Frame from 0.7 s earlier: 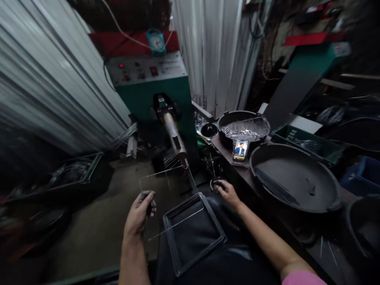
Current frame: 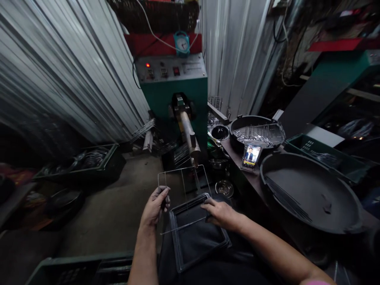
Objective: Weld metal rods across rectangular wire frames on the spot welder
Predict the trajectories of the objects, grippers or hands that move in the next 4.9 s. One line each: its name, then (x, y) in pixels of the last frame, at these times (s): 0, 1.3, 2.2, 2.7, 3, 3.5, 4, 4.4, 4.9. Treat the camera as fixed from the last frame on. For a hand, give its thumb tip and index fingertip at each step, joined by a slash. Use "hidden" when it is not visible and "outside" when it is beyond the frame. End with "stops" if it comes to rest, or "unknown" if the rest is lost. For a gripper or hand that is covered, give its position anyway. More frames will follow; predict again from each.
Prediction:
rectangular wire frame with cross rods: (185, 198) (185, 201) (185, 168) (181, 160) (181, 160) (183, 171) (182, 185) (181, 186) (187, 170)
bundle of thin metal rods: (189, 224) (193, 208) (205, 162) (213, 166) (217, 168) (223, 171) (234, 197) (234, 204) (232, 206)
left hand: (168, 190)/(168, 190) (170, 192)/(171, 193) (170, 162)/(169, 164) (167, 155)/(166, 157) (168, 155)/(167, 157) (169, 166)/(169, 168) (170, 178)/(171, 178) (171, 179)/(172, 180) (177, 171)/(174, 171)
right hand: (209, 222)/(200, 207) (212, 222)/(203, 209) (197, 160)/(199, 162) (192, 155)/(193, 156) (191, 154)/(193, 155) (222, 171)/(221, 170) (232, 194)/(231, 194) (231, 199)/(230, 198) (231, 200)/(230, 199)

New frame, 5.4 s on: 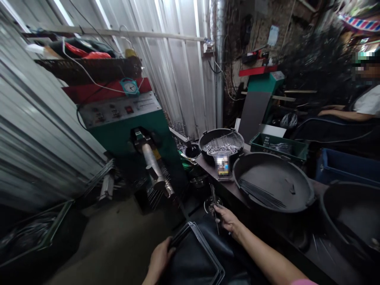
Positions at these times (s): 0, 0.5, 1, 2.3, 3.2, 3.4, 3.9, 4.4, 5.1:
rectangular wire frame with cross rods: hidden hidden hidden hidden hidden hidden (197, 279) outside (213, 264)
stack of rectangular wire frames: (191, 257) (193, 272) (186, 280) (195, 268) (193, 277) (193, 278) (195, 279) outside outside
bundle of thin metal rods: (215, 207) (207, 218) (200, 215) (202, 208) (205, 211) (206, 205) (204, 201) (204, 207) (208, 204)
left hand: (172, 250)/(172, 238) (169, 252)/(173, 239) (169, 261)/(175, 243) (160, 267)/(160, 261) (156, 269)/(156, 268) (157, 266)/(159, 268) (163, 253)/(164, 255) (151, 270)/(154, 271) (160, 265)/(162, 266)
right hand: (214, 206)/(213, 206) (212, 231)/(209, 231) (199, 227)/(196, 229) (204, 224)/(202, 225) (205, 223)/(202, 224) (206, 219)/(205, 214) (208, 221)/(204, 217) (208, 223)/(204, 221) (214, 217)/(213, 218)

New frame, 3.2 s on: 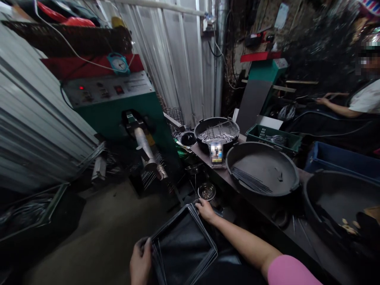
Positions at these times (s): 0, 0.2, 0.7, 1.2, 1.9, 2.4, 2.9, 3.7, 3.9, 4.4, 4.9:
rectangular wire frame with cross rods: hidden hidden (185, 247) (183, 254) (201, 237) (206, 221) (210, 222) (190, 200) (189, 199) (190, 197) (187, 198)
bundle of thin metal rods: (197, 194) (198, 188) (195, 183) (196, 190) (200, 187) (211, 177) (212, 177) (172, 239) (168, 242) stops
left hand: (149, 240)/(149, 239) (149, 238)/(152, 239) (155, 226)/(156, 229) (144, 240)/(146, 241) (152, 237)/(154, 238) (153, 240)/(152, 241) (181, 226)/(184, 221) (161, 189)/(162, 194) (160, 187)/(163, 191) (161, 190)/(163, 190) (167, 193)/(160, 188)
right hand: (196, 204)/(194, 205) (198, 200)/(197, 196) (198, 201)/(195, 197) (198, 203)/(195, 202) (204, 199)/(203, 199) (219, 187)/(218, 188) (217, 188)/(216, 189) (189, 247)/(175, 224) (187, 245)/(173, 225) (183, 240)/(173, 224) (179, 237)/(171, 222)

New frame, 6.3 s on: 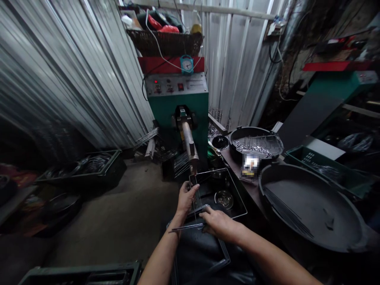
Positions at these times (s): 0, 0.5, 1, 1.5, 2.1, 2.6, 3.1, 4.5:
rectangular wire frame with cross rods: (218, 195) (218, 195) (211, 189) (202, 172) (200, 160) (200, 158) (200, 160) (195, 221)
bundle of thin metal rods: (190, 226) (190, 226) (198, 209) (202, 184) (207, 171) (207, 170) (216, 177) (232, 187)
right hand: (204, 231)/(199, 217) (204, 232)/(199, 217) (202, 225)/(198, 209) (209, 188)/(208, 186) (208, 172)/(208, 173) (207, 170)/(207, 169) (218, 181)/(220, 175) (232, 203)/(228, 198)

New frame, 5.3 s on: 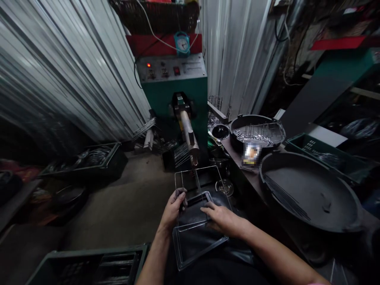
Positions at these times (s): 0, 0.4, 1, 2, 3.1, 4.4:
rectangular wire frame with cross rods: (201, 195) (200, 191) (201, 186) (193, 168) (190, 155) (178, 207)
bundle of thin metal rods: (195, 224) (195, 220) (198, 203) (204, 176) (218, 162) (220, 175)
left hand: (184, 193)/(186, 191) (185, 190)/(186, 188) (186, 189)/(186, 187) (183, 165)/(180, 166) (178, 153)/(176, 155) (163, 209)/(162, 205)
right hand: (210, 225)/(200, 210) (209, 219)/(201, 207) (209, 217)/(203, 206) (212, 180)/(211, 176) (217, 169)/(220, 163) (222, 190)/(219, 187)

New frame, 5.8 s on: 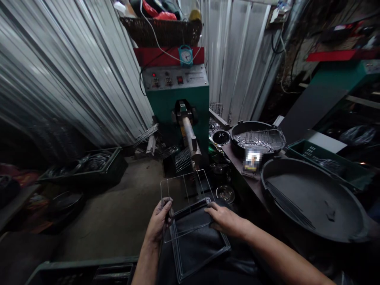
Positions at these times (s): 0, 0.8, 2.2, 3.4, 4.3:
rectangular wire frame with cross rods: (188, 204) (189, 203) (181, 163) hidden hidden
bundle of thin metal rods: (193, 230) (196, 215) hidden (230, 194) (225, 193)
left hand: (171, 202)/(172, 201) (173, 202)/(173, 201) (169, 161)/(168, 163) (174, 216)/(173, 214) (176, 221)/(176, 217)
right hand: (213, 226)/(203, 211) (216, 222)/(205, 209) (193, 159)/(195, 160) (227, 201)/(223, 198) (230, 217)/(224, 207)

